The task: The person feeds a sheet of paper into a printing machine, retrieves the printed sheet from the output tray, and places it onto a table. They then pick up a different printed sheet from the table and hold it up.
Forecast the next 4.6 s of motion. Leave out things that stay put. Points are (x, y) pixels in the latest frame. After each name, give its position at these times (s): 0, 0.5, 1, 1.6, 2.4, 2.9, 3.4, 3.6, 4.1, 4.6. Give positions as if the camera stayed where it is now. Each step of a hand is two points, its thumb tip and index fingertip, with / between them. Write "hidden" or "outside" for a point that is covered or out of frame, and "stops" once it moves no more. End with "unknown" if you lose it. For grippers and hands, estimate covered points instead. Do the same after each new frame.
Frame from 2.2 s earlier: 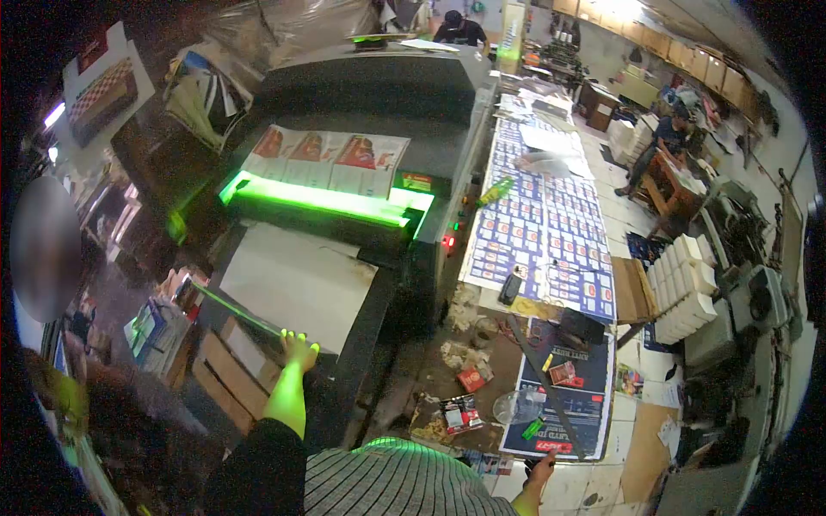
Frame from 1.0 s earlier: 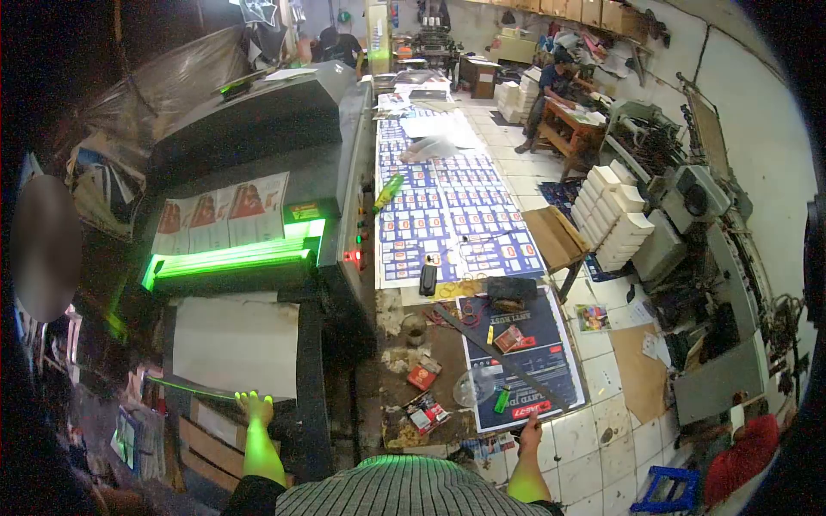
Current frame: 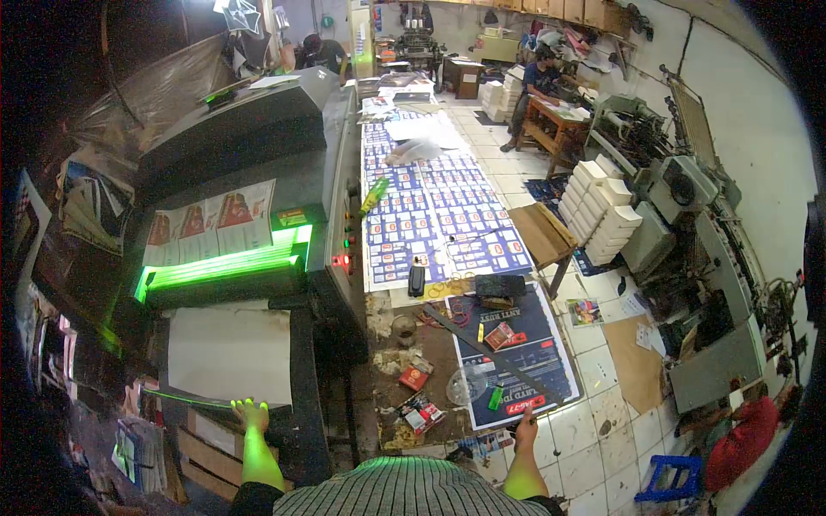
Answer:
left hand: (264, 401)/(250, 397) (266, 402)/(251, 396) (265, 400)/(251, 396) (265, 402)/(251, 396) (265, 401)/(250, 397) (264, 397)/(262, 398) (267, 394)/(266, 395) (268, 395)/(268, 396) (263, 403)/(259, 402) (264, 400)/(252, 397)

